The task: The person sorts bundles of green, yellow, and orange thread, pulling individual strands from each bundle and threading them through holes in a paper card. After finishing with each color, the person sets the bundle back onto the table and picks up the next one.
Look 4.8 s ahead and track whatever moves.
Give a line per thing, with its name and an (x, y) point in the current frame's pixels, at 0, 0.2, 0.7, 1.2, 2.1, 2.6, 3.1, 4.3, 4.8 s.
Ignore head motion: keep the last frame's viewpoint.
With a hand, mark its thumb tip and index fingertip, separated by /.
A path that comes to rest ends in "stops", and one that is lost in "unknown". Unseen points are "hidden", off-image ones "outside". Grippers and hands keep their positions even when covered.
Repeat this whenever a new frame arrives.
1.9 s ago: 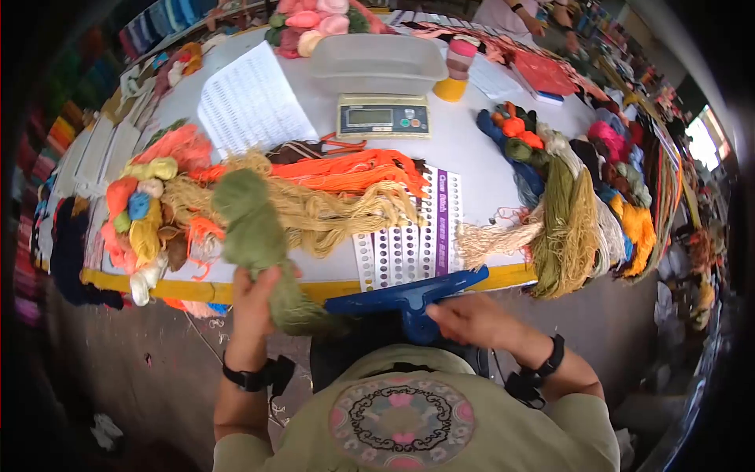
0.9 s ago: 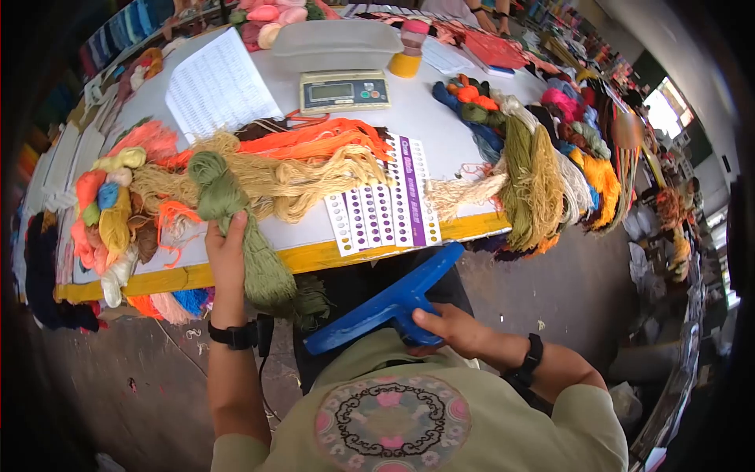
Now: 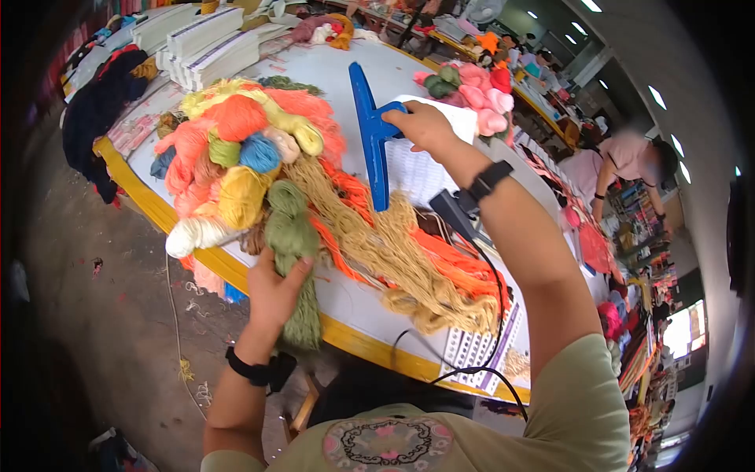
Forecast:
green thread bundle: (293, 248) (293, 244) (292, 243) (295, 249) (452, 400) (488, 412) (462, 391) (535, 385) (492, 442)
large blue plastic clip: (373, 130) (352, 115) (340, 111) (346, 113) stops
left hand: (306, 260)/(291, 244) (309, 261)/(292, 242) (307, 260)/(292, 238) (311, 262)/(293, 243) (450, 402)/(454, 371) (471, 404)/(478, 385) (431, 375)/(447, 355) outside/(448, 446) outside
right hand: (385, 114)/(399, 115) (357, 97)/(374, 99) (347, 89)/(365, 88) (389, 173)/(391, 156) (469, 396)/(482, 376) (504, 430)/(507, 410) (494, 386)/(498, 383) (574, 367)/(569, 369) (567, 407)/(545, 397)

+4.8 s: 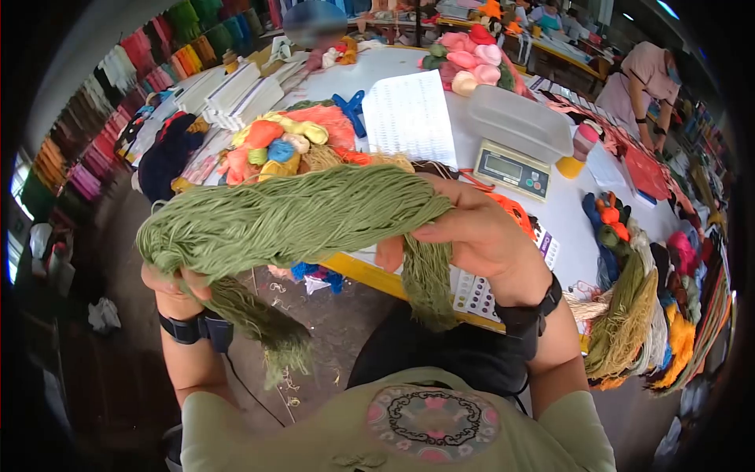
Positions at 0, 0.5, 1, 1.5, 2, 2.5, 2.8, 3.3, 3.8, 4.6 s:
green thread bundle: (289, 218) (261, 286) (426, 275) (469, 273) (455, 275) stops
left hand: (170, 276)/(202, 236) (158, 340)/(175, 334) (450, 281)/(462, 261) (497, 257)/(509, 262) (480, 251)/(496, 253) (474, 254)/(489, 259) (474, 252)/(492, 257) (481, 267)/(490, 268) (475, 258)/(490, 264) (475, 255)/(490, 259)
right hand: (421, 229)/(374, 209) (378, 291)/(365, 267) (458, 296)/(453, 284) (501, 282)/(497, 282) (508, 269)/(499, 269) (499, 272)/(492, 271) (495, 275)/(489, 269) (488, 280)/(484, 269) (495, 276)/(487, 271) (500, 274)/(496, 272)

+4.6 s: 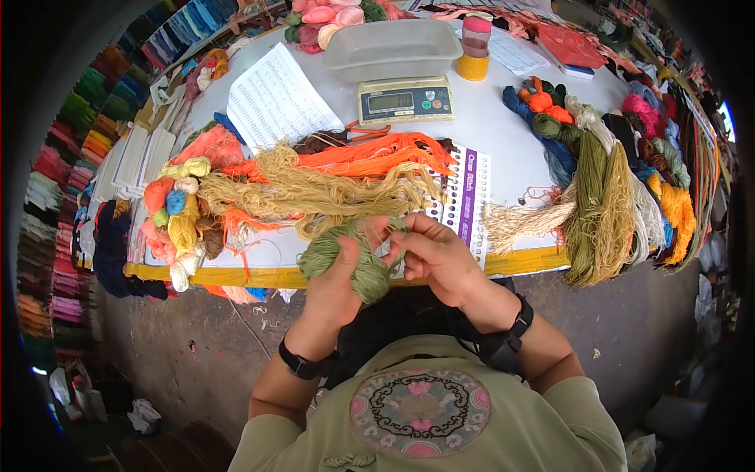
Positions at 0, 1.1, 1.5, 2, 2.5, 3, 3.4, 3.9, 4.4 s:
green thread bundle: (342, 260) (341, 267) (335, 271) (283, 286) (238, 290) (358, 279) (331, 248) (330, 239) (339, 233)
white and purple card with holes: (458, 201) (458, 201) (458, 201) (458, 201) (458, 201) (458, 201) (405, 235) (407, 232) (411, 235)
left hand: (345, 234)/(381, 222) (372, 248)/(381, 237) (366, 253)/(375, 248) (178, 245)/(185, 225) (178, 271)/(190, 250) (408, 275)/(417, 266) (382, 238)/(382, 231) (374, 217)/(379, 224) (377, 219)/(380, 235)
right hand: (397, 236)/(393, 234) (399, 254)/(397, 241) (403, 248)/(400, 247) (620, 222)/(619, 222) (643, 235)/(637, 239) (385, 211)/(387, 213) (390, 211)/(394, 211) (390, 213)/(386, 207) (388, 209)/(379, 200)

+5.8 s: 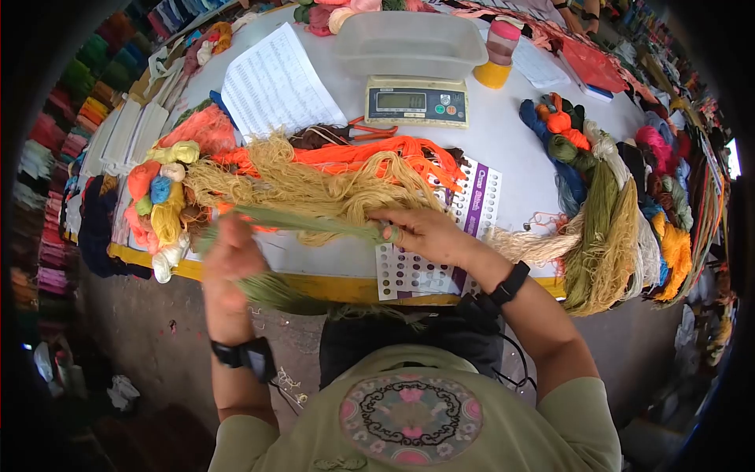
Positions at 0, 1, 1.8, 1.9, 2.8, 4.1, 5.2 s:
green thread bundle: (269, 287) (305, 245) (304, 262) (321, 263) (335, 267) (347, 266) (270, 284)
white and purple card with holes: (415, 262) (410, 264) (471, 236) stops
left hand: (229, 223)/(235, 220) (348, 243)/(340, 238) (290, 231)/(346, 206) (318, 231)/(367, 207) (351, 231)/(386, 219) (350, 224)/(390, 215) (165, 224)/(172, 218)
right hand: (383, 237)/(374, 213) (391, 218)/(391, 217) (351, 258)/(348, 248) (360, 257)/(357, 245) (389, 251)/(384, 254) (394, 241)/(388, 241) (624, 241)/(622, 241)

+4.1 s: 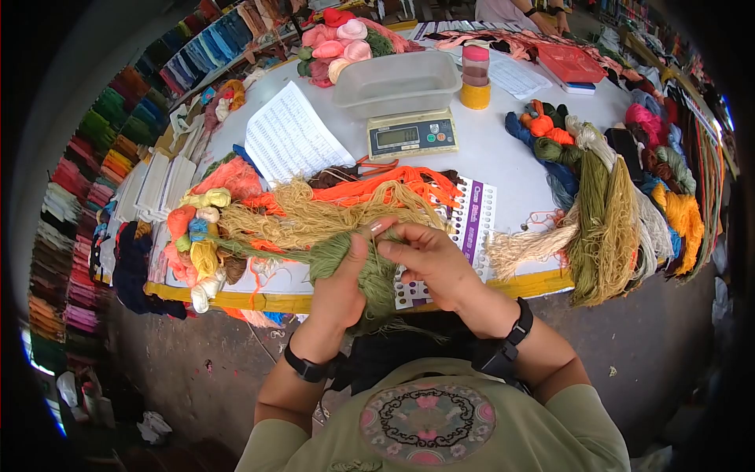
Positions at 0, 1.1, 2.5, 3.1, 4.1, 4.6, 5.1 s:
green thread bundle: (354, 265) (299, 305) (366, 251) (346, 256) (283, 285) (358, 251) (305, 263)
white and purple card with holes: (460, 234) (460, 234) (437, 267) (427, 264) (430, 267) (430, 269) (421, 268)
left hand: (351, 230)/(385, 224) (205, 255)/(212, 249) (410, 238)/(410, 254) (380, 238)/(381, 242) (235, 219)/(240, 216) (406, 235)/(399, 236) (329, 244)/(329, 244)
right hand: (389, 243)/(386, 244) (606, 212)/(604, 212) (417, 236)/(420, 233) (417, 240)/(421, 236) (415, 231)/(424, 251) (412, 240)/(430, 246) (422, 248)/(423, 246)

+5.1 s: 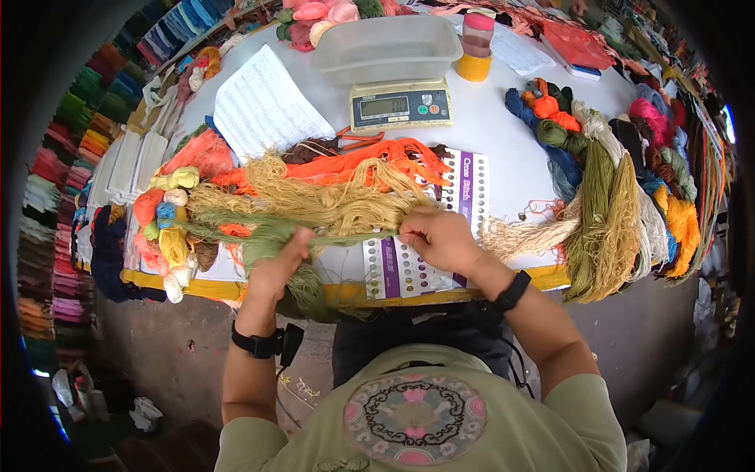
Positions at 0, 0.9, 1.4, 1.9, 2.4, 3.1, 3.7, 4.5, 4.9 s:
green thread bundle: (277, 254) (323, 262) (332, 269) (335, 269) (337, 270) (331, 275) (254, 295) (359, 244) (369, 237)
white and purple card with holes: (407, 260) (454, 227) (454, 227) (454, 227) (454, 227) (454, 227) (454, 227) (435, 256) (437, 252)
left hand: (304, 233)/(304, 230) (340, 228)/(370, 220) (362, 247)/(379, 214) (349, 232)/(387, 215) (316, 232)/(375, 217) (360, 242)/(372, 234) (139, 260)/(140, 261) (420, 237)/(414, 242) (420, 225)/(420, 240)
right hand: (409, 238)/(411, 235) (386, 231)/(378, 233) (379, 235)/(378, 241) (373, 249)/(368, 245) (391, 229)/(383, 234) (397, 253)/(396, 264) (682, 262)/(679, 263) (427, 223)/(429, 222) (426, 218)/(427, 214)

